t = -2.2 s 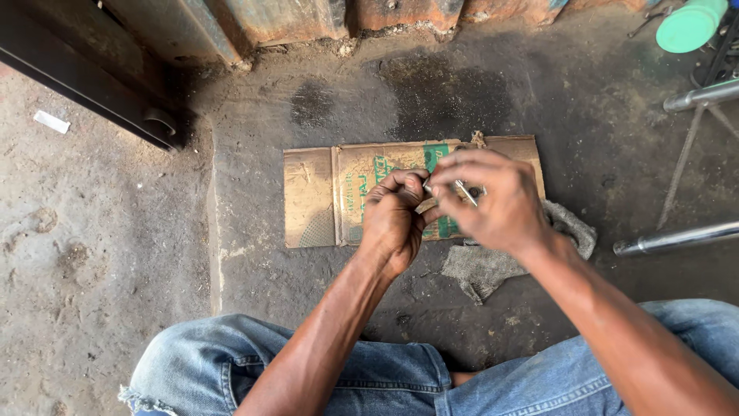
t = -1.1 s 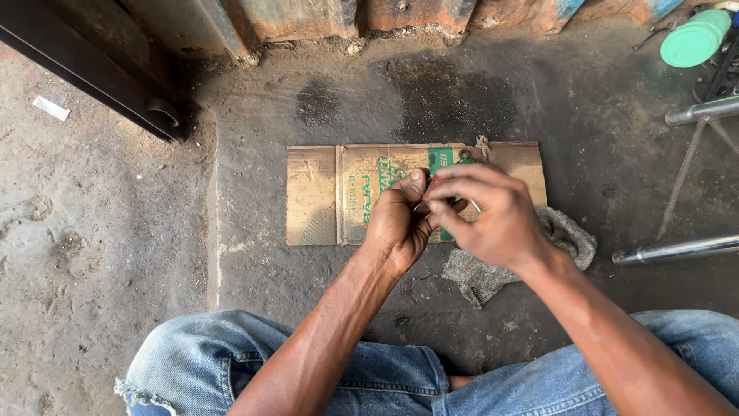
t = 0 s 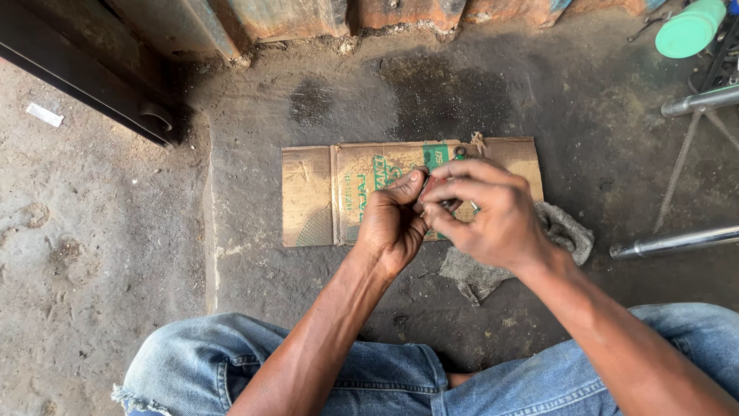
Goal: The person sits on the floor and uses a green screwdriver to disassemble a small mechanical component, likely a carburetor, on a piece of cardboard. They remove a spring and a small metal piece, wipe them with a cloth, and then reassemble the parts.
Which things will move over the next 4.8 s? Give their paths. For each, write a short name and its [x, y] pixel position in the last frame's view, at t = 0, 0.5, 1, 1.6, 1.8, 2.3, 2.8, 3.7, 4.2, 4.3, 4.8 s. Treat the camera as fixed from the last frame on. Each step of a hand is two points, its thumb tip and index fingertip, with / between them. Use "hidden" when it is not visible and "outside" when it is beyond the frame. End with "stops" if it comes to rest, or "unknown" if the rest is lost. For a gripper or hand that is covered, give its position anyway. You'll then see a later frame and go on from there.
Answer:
small cylindrical metal part: hidden [436, 192] [426, 179] [441, 199] [443, 198] [448, 195] [438, 187] [449, 197] [455, 202] [453, 197] [431, 184]
left hand: [414, 169]/[427, 170] [411, 169]/[426, 171] [401, 162]/[425, 169] [420, 179]/[428, 178] [423, 179]/[427, 176] [420, 177]/[437, 177] [411, 169]/[423, 173] [428, 181]/[439, 178] [433, 182]/[449, 187] [428, 176]/[443, 179] [410, 169]/[421, 161]
right hand: [435, 203]/[436, 195] [449, 166]/[448, 162] [463, 155]/[458, 144] [448, 176]/[432, 172] [443, 181]/[432, 185] [457, 165]/[454, 156] [465, 162]/[461, 155] [461, 183]/[437, 186] [474, 159]/[459, 154] [476, 153]/[471, 146] [466, 161]/[460, 152]

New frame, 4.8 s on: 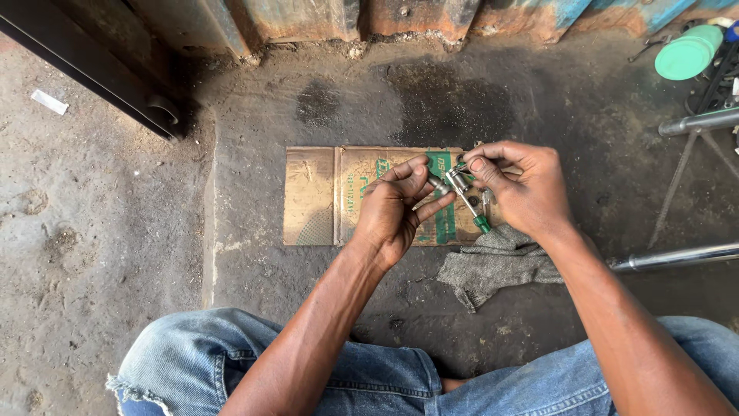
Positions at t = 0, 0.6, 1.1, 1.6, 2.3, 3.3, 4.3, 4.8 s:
small cylindrical metal part: [438, 185] [426, 180] [431, 177] [438, 193] [446, 193] [447, 197] [440, 191] [442, 190]
folded piece of sandpaper: hidden [462, 165] [454, 163] [461, 162] [471, 160] [469, 171] [467, 182] [469, 179]
left hand: [417, 170]/[429, 163] [405, 165]/[422, 159] [414, 169]/[414, 174] [443, 195]/[451, 198] [447, 196]/[459, 199] [451, 202]/[455, 203] [448, 195]/[461, 189] [449, 193]/[457, 187]
right hand: [473, 164]/[468, 155] [465, 166]/[458, 151] [455, 171]/[448, 147] [445, 184]/[436, 175] [469, 162]/[465, 154] [452, 176]/[458, 182] stops

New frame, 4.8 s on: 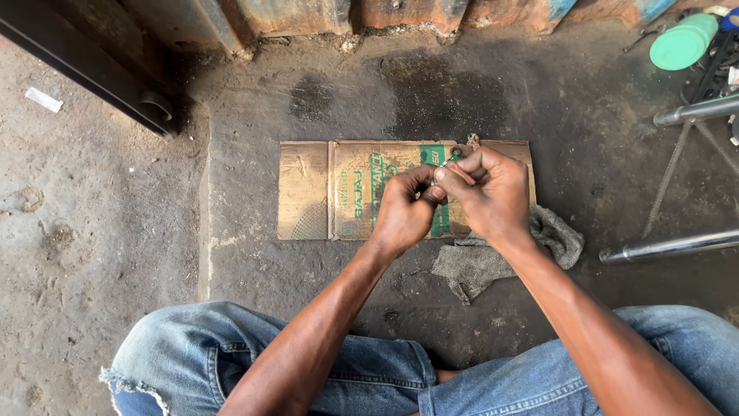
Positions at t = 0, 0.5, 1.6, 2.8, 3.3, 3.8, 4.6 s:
left hand: [441, 187]/[449, 181] [441, 189]/[449, 190] [446, 190]/[456, 183] [438, 172]/[448, 181] [442, 180]/[460, 174] stops
right hand: [444, 170]/[455, 176] [444, 169]/[454, 177] [450, 168]/[461, 175] [439, 164]/[447, 165] [440, 167]/[439, 160] [451, 163]/[449, 155] [447, 173]/[447, 167]

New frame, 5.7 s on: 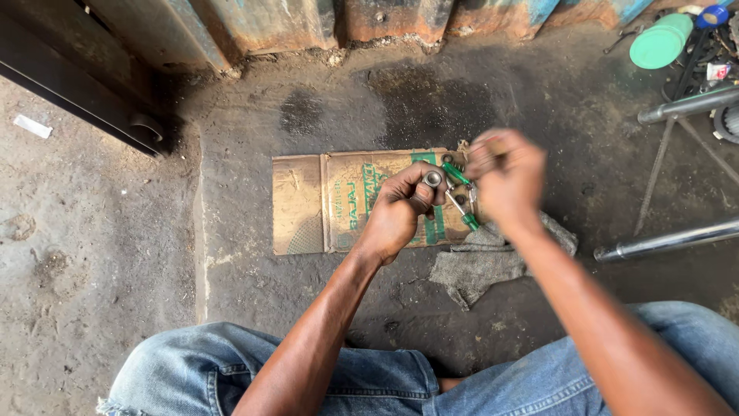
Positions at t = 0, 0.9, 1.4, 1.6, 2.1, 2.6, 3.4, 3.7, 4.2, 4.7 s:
small cylindrical metal part: [432, 180] [441, 187] [439, 193] [434, 190] [430, 187] [425, 185] [430, 189] [437, 189] [411, 201] [416, 194]
left hand: [433, 180]/[443, 190] [438, 194]/[448, 188] [436, 200]/[443, 197] [435, 200]/[443, 193] [428, 199]/[436, 190] [423, 199]/[430, 190] [430, 199]/[436, 189] [440, 196]/[440, 186] [427, 194]/[435, 188] [427, 193]/[432, 185]
right hand: [472, 146]/[472, 142] [456, 159]/[451, 154] [447, 162]/[444, 158] [451, 174]/[445, 165] [449, 171]/[449, 167] [460, 159]/[457, 155] [456, 159]/[452, 154] [466, 150]/[462, 149] [443, 177]/[436, 172] [435, 181]/[433, 174]

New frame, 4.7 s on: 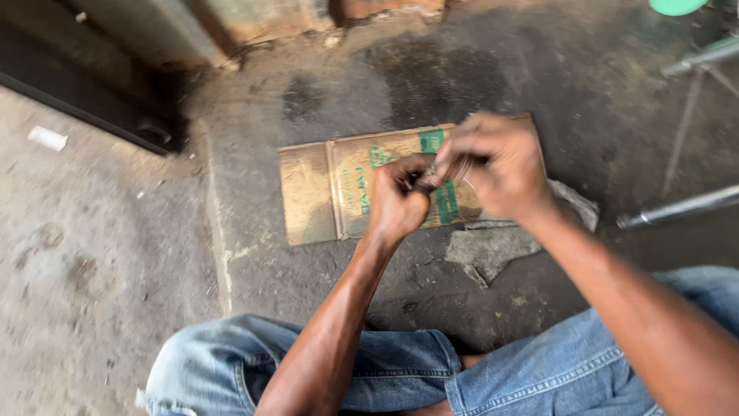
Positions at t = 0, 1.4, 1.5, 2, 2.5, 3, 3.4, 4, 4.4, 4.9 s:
small cylindrical metal part: [425, 178] [430, 183] [446, 172] [410, 168] [417, 161] [404, 165] [404, 158] [419, 177] [424, 186] [423, 188]
folded piece of sandpaper: hidden hidden hidden [468, 140] [467, 139] [471, 144] [466, 150] [450, 163] [443, 173] [444, 181]
left hand: [436, 176]/[441, 167] [440, 177]/[447, 176] [450, 180]/[456, 167] [391, 153]/[409, 154] [400, 155]/[415, 154] [386, 157]/[413, 172] [423, 164]/[428, 170] [435, 192]/[436, 194] [441, 197]/[438, 200] [437, 201]/[440, 196]
right hand: [443, 163]/[440, 156] [443, 155]/[446, 155] [455, 142]/[455, 140] [454, 144]/[458, 137] [450, 147]/[445, 132] [459, 148]/[453, 141] [469, 140]/[456, 133] [432, 170]/[430, 159] [433, 181]/[431, 175] [436, 186]/[433, 182]

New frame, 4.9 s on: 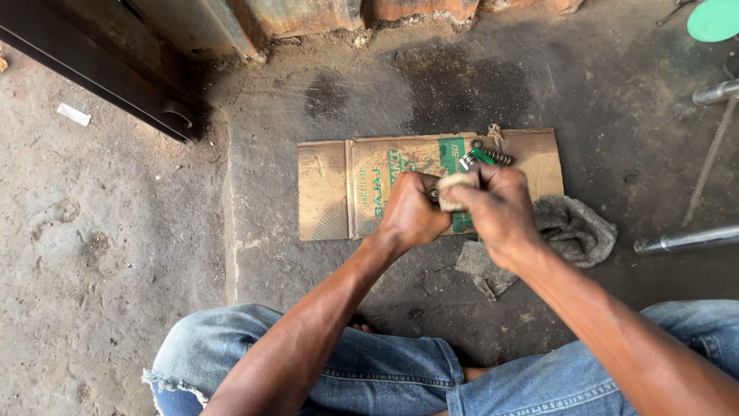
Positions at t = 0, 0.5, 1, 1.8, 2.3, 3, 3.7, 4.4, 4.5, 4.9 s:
folded piece of sandpaper: [457, 188] [454, 197] [455, 193] [459, 187] [458, 190] [458, 184] [484, 173] [463, 191] stops
left hand: [448, 208]/[451, 204] [455, 204]/[450, 200] [450, 207]/[448, 211] [455, 213]/[459, 213] [453, 212]/[459, 214] [449, 213]/[464, 213] [456, 198]/[424, 211] [449, 211]/[448, 218] [450, 208]/[451, 213] [454, 210]/[454, 215]
right hand: [449, 192]/[446, 189] [446, 194]/[445, 191] [447, 190]/[444, 188] [449, 188]/[450, 190] [448, 193]/[447, 194] [447, 188]/[452, 191] [472, 166]/[473, 169] [446, 187]/[454, 192] [443, 184]/[450, 187] [445, 186]/[448, 186]

